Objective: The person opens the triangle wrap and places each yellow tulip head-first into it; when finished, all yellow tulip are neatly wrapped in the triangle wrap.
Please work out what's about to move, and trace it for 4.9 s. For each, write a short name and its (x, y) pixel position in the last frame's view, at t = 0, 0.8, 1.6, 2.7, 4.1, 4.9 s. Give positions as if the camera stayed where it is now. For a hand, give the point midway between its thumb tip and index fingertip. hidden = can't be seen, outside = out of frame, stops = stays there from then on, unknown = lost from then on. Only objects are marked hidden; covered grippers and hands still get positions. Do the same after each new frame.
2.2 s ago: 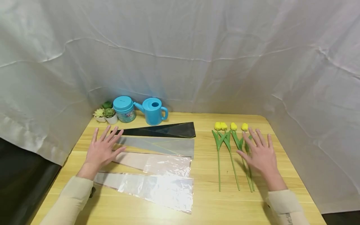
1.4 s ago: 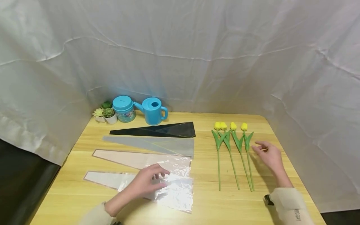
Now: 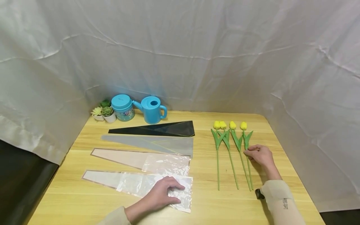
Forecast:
left hand: (184, 195) (183, 192) (187, 192) (186, 188) (185, 181) (185, 181)

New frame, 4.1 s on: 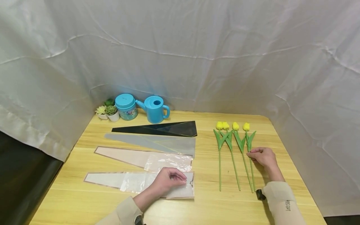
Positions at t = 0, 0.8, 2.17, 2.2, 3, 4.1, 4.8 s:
yellow tulip: (249, 151) (250, 151) (234, 150) (234, 150) (234, 157) (214, 162) (204, 164)
left hand: (187, 180) (187, 180) (186, 178) (186, 178) (183, 175) (186, 171) (190, 168)
right hand: (249, 154) (250, 154) (231, 150) (231, 151) (232, 157) (211, 164) (201, 166)

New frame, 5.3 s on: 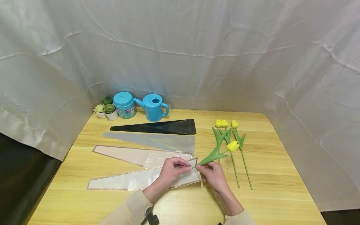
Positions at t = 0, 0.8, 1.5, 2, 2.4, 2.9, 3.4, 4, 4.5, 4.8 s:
yellow tulip: (201, 164) (200, 167) (200, 167) (200, 168) (200, 167) (199, 167) (194, 167) (186, 171) (180, 172) (176, 174)
right hand: (198, 167) (216, 157) (222, 157) (222, 159) (224, 157) (222, 157) (216, 159) (208, 162) (203, 164) (199, 166)

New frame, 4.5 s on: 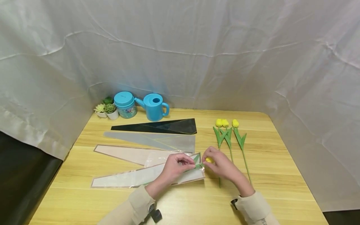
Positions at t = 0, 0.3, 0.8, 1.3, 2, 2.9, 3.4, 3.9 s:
yellow tulip: (181, 172) (176, 173) (175, 173) (172, 174) (167, 174) (167, 170) stops
left hand: (196, 164) (196, 165) (194, 165) (192, 163) (195, 163) (179, 164) stops

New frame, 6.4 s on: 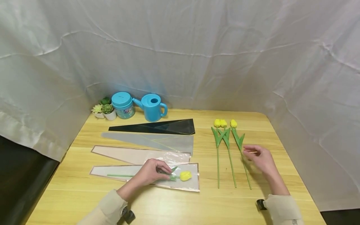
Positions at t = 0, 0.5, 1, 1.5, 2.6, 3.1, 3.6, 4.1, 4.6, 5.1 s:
left hand: (173, 175) (172, 178) (172, 177) (172, 177) (185, 159) (185, 158) (185, 158) (187, 159) stops

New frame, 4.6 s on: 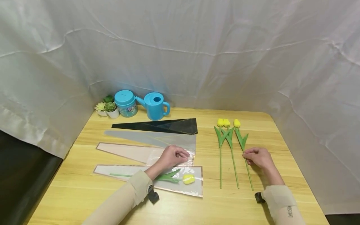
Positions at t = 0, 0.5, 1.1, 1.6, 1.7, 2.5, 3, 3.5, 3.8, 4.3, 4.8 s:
yellow tulip: (243, 148) (243, 148) (243, 148) (244, 148) (244, 147) (247, 133) (241, 131) (229, 134) (222, 136) (211, 139) (203, 142)
left hand: (189, 158) (190, 157) (189, 155) (187, 149) (187, 148) (186, 146) (186, 147) (186, 147) (186, 147) (187, 146) (189, 145)
right hand: (245, 154) (245, 155) (244, 155) (246, 154) (247, 153) (247, 139) (238, 136) (226, 135) (218, 138) (208, 142) (200, 144)

